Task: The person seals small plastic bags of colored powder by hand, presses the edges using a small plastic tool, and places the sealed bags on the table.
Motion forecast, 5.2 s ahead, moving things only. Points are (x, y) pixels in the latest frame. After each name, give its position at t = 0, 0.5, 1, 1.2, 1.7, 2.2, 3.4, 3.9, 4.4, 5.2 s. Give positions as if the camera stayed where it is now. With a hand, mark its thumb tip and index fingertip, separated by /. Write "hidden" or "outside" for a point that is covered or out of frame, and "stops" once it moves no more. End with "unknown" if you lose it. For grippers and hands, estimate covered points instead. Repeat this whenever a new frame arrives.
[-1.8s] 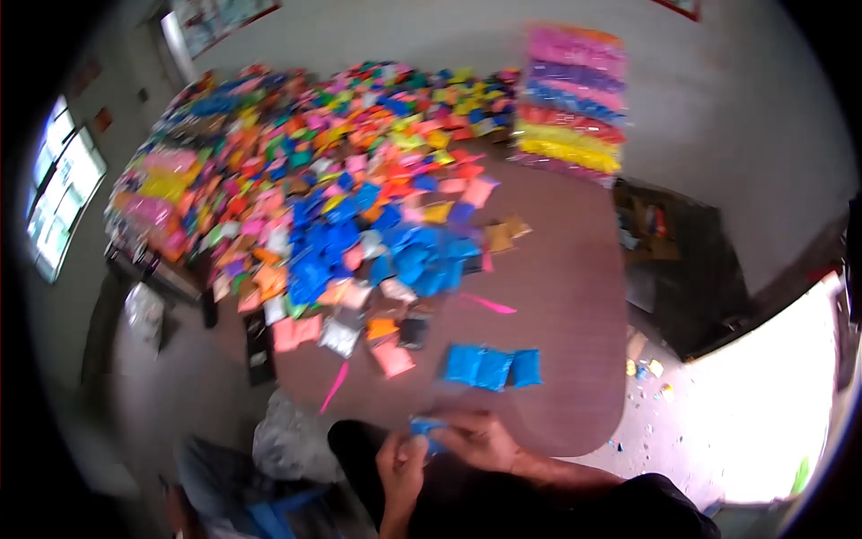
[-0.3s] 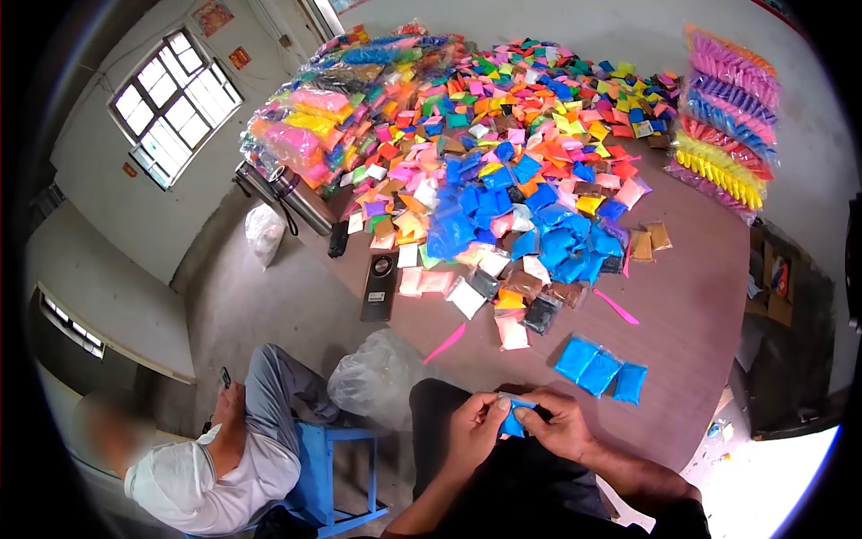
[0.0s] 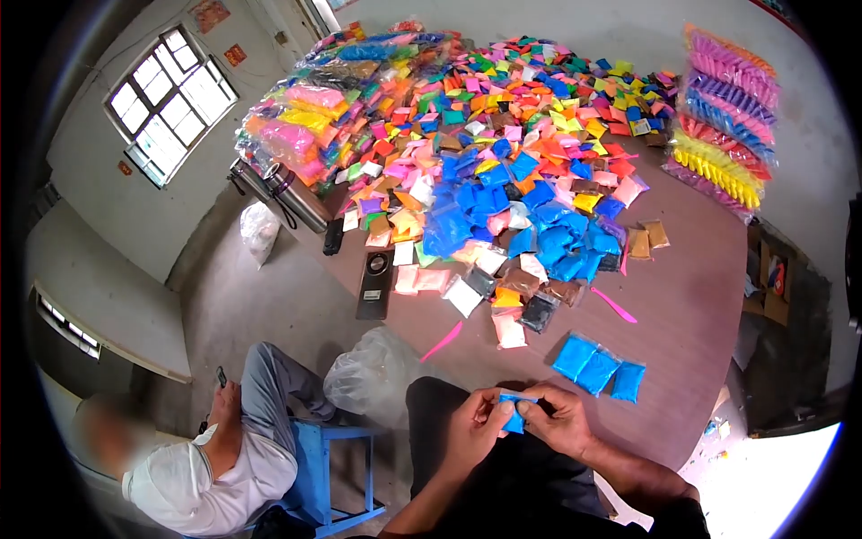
left hand: (506, 401)/(507, 397) (507, 410)/(511, 407) (515, 419)/(516, 415) (511, 414)/(514, 412) (513, 418)/(515, 415) (510, 418)/(515, 410) (507, 425)/(510, 422) (517, 418)/(516, 414) (515, 415)/(513, 406) (511, 413)/(510, 403)

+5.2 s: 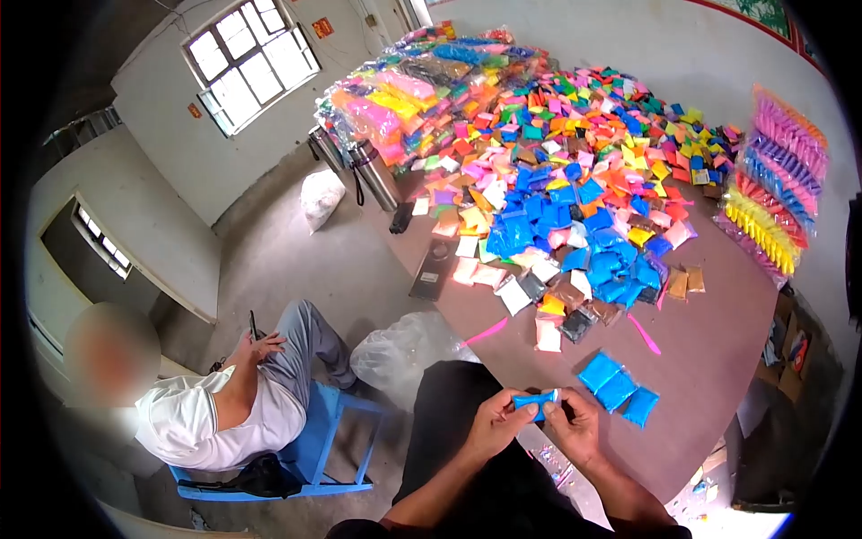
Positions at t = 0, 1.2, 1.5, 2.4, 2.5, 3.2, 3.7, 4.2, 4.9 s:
small bag of blue powder: (533, 403) (543, 401) (541, 401) (538, 401) (539, 400) (543, 397) (546, 396) (542, 399) (560, 406)
pink plastic knife tool: (485, 333) (485, 333) (485, 333) (485, 333) (485, 333) (485, 333) (485, 333) (484, 332) (483, 352)
left hand: (534, 408)/(534, 400) (544, 387)/(545, 381) (541, 385)/(542, 384) (535, 391)/(537, 387) (535, 390)/(536, 386) (536, 396)/(538, 391) (538, 398)/(540, 397) (480, 340)/(471, 333) (480, 351)/(480, 342)
right hand: (546, 407)/(546, 400) (545, 401)/(551, 391) (544, 401)/(549, 395) (543, 401)/(548, 392) (543, 402)/(549, 392) (546, 400)/(552, 389) (550, 399)/(556, 389) (547, 403)/(556, 387) (558, 431)/(570, 408)

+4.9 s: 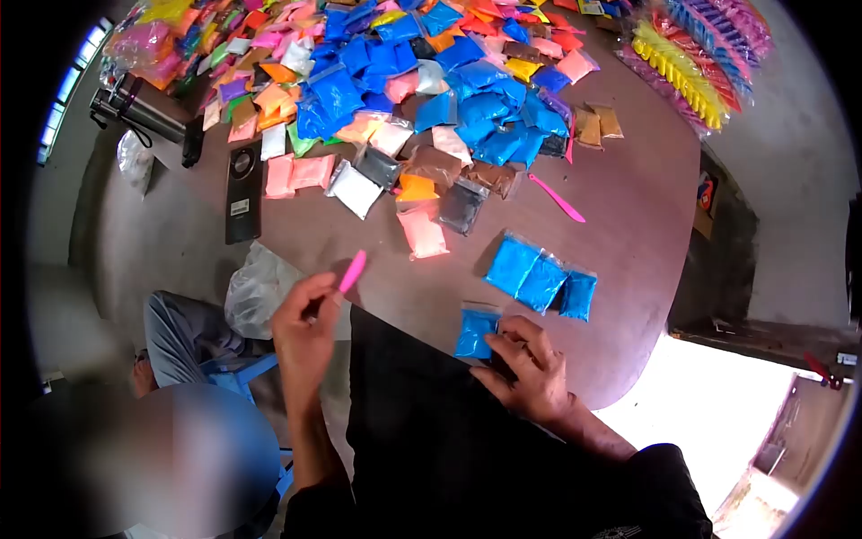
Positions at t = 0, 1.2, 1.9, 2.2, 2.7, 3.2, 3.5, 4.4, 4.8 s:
small bag of blue powder: (477, 333) (472, 343) (468, 342) (488, 337) (540, 279) (514, 262) (515, 260) (517, 269) (517, 269)
small bag of blue powder: (500, 144) (500, 144) (500, 144) (500, 144) (500, 144) (500, 144) (500, 144) (510, 133) (487, 253)
pink plastic knife tool: (345, 282) (460, 302) (437, 320) (424, 317) (430, 308) (431, 309) (431, 309) (444, 297) (444, 284)
left hand: (338, 294)/(333, 281) (453, 314)/(456, 308) (428, 333)/(427, 329) (417, 330)/(414, 327) (422, 320)/(417, 314) (420, 317)/(416, 312) (419, 318)/(415, 313) (423, 313)/(418, 305) (416, 309)/(412, 296)
right hand: (487, 362)/(494, 337) (491, 369)/(482, 357) (489, 368)/(478, 358) (503, 364)/(499, 356) (543, 314)/(548, 300) (510, 298)/(510, 280) (508, 292)/(511, 274) (519, 163)/(506, 145) (522, 266)/(502, 246)

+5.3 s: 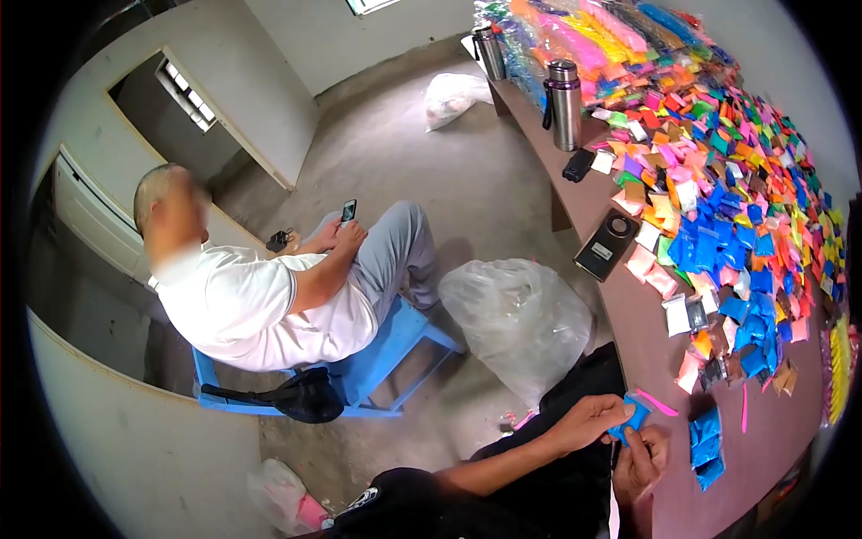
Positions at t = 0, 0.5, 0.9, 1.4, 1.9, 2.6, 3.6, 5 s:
small bag of blue powder: (629, 418) (594, 407) (589, 406) (614, 417) (620, 419) (603, 392) (617, 424) (661, 457)
left hand: (629, 410)/(625, 424) (595, 409)/(591, 409) (590, 389)/(582, 399) (619, 418)/(613, 418) (625, 429)/(624, 420) (600, 404)/(597, 385) (618, 412)/(620, 408) (657, 471)/(657, 461)
right hand: (631, 445)/(629, 430) (618, 405)/(606, 391) (607, 397)/(597, 386) (637, 404)/(628, 397) (642, 405)/(638, 403) (622, 402)/(625, 394) (631, 416)/(628, 409) (666, 461)/(669, 454)

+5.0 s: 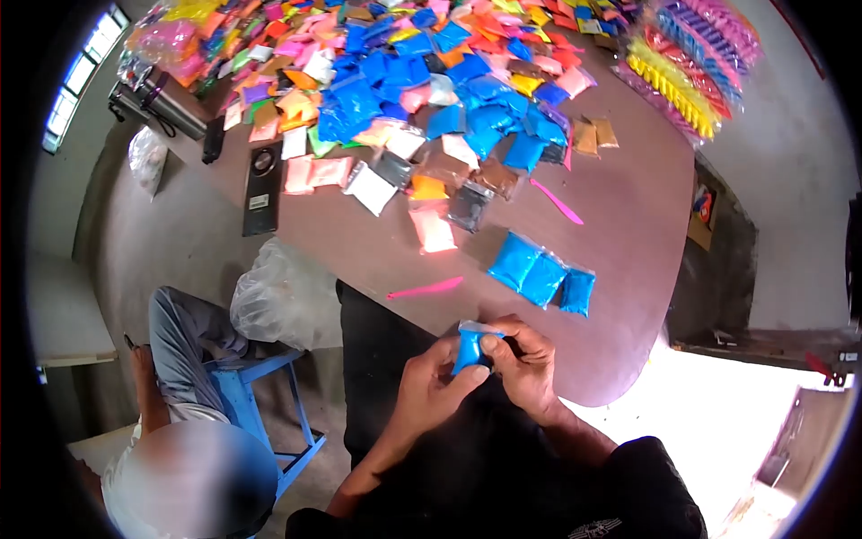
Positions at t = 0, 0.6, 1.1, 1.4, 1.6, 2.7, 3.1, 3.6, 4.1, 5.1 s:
small bag of blue powder: (470, 348) (510, 333) (507, 338) (503, 340) (501, 342) (503, 330) (504, 330) (507, 328) (506, 330) (498, 349)
left hand: (482, 363)/(475, 350) (503, 341)/(498, 333) (500, 338)/(496, 327) (494, 336)/(491, 328) (491, 338)/(487, 329) (497, 344)/(488, 327) (500, 343)/(490, 331) (502, 345)/(493, 326) (501, 344)/(492, 327) (496, 337)/(489, 331)
right hand: (485, 343)/(482, 333) (520, 334)/(518, 320) (513, 337)/(515, 325) (510, 337)/(511, 324) (510, 341)/(510, 328) (516, 334)/(512, 327) (513, 337)/(512, 321) (515, 334)/(517, 313) (514, 337)/(515, 315) (507, 338)/(506, 333)

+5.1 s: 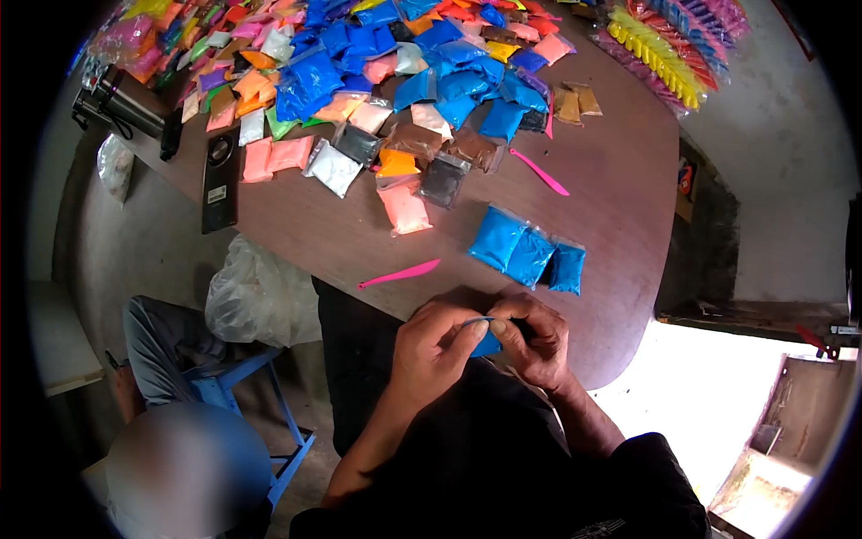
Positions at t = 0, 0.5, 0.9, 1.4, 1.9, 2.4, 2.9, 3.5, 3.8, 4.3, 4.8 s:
small bag of blue powder: (486, 338) (473, 328) (472, 319) (470, 316) (471, 316) stops
pink plastic knife tool: (400, 274) (401, 274) (401, 275) (456, 321) (453, 297) (457, 299) (455, 319) (432, 316) (451, 335) (473, 319) (465, 326)
left hand: (483, 325)/(475, 318) (404, 290)/(395, 278) (394, 284)/(391, 280) (445, 330)/(442, 324) (448, 302)/(446, 301) (454, 308)/(452, 304) (445, 324)/(445, 319) (427, 327)/(424, 323) (441, 343)/(439, 339) (460, 326)/(461, 323) (457, 330)/(457, 326)
right hand: (495, 324)/(494, 319) (482, 322)/(485, 300) (484, 327)/(496, 305) (483, 351)/(479, 335) (485, 351)/(481, 338) (487, 351)/(482, 339) (486, 350)/(481, 339) (482, 352)/(480, 336) (481, 351)/(479, 336) (486, 356)/(481, 345) (485, 356)/(483, 341)

